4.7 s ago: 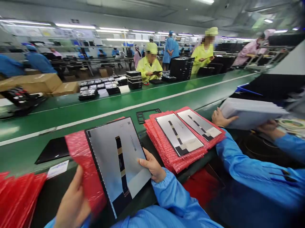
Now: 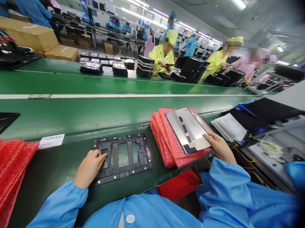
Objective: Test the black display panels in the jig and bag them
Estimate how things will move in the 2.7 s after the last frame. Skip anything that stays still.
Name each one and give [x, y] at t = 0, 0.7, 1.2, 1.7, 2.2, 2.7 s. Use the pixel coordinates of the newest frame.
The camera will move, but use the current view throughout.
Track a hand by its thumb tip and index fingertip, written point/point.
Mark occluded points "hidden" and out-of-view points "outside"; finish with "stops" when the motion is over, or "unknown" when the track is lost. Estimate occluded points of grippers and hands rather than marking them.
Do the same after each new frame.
black display panel with silver back: [188, 130] [101, 185] [124, 152] stops
right hand: [202, 134]/[202, 135] [145, 162]/[138, 170] [140, 153]/[146, 141] [138, 156]/[145, 145] stops

